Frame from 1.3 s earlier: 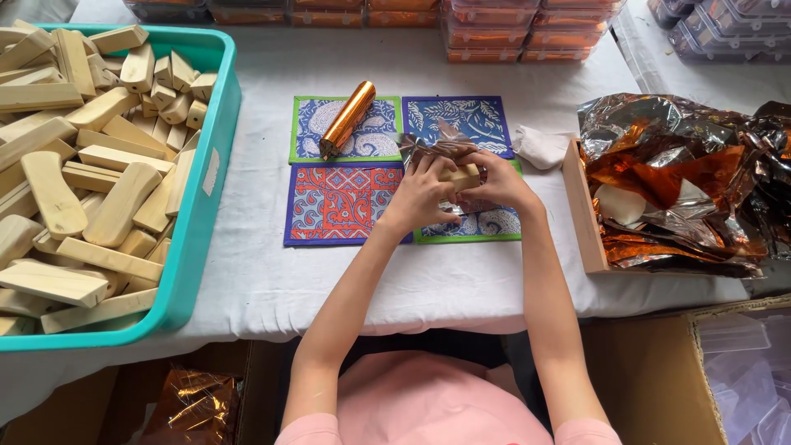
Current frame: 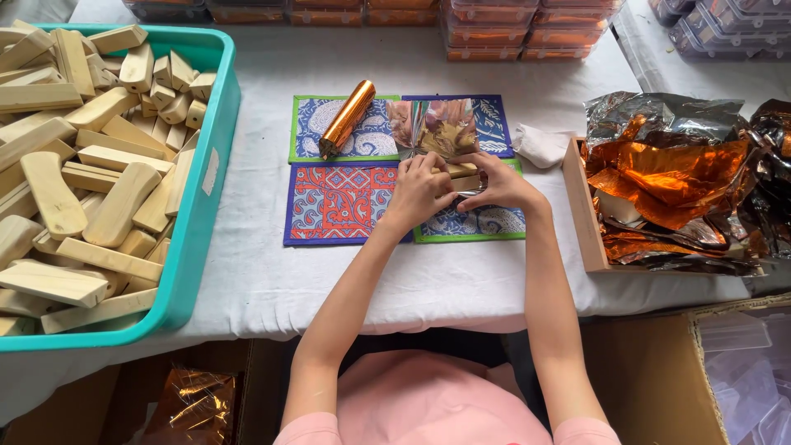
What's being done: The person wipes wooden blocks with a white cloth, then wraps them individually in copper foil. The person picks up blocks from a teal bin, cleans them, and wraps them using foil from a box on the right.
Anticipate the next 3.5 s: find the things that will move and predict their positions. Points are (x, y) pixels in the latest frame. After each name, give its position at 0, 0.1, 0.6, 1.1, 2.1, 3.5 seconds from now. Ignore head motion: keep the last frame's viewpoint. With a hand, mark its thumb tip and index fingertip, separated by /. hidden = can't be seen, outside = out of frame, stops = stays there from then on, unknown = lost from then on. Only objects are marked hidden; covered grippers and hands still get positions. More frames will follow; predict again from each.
copper and silver foil sheet: (438, 138) (439, 138) (443, 150) (440, 134) (445, 159) (443, 141)
left hand: (454, 196)/(444, 191) (454, 195)/(443, 189) (445, 192)/(439, 170) (443, 188)/(437, 171) (440, 191)/(434, 171) (441, 185)/(440, 155)
right hand: (458, 209)/(452, 161) (460, 206)/(453, 160) (462, 197)/(455, 163) (462, 188)/(455, 162) (460, 170)/(460, 161) (457, 186)/(456, 158)

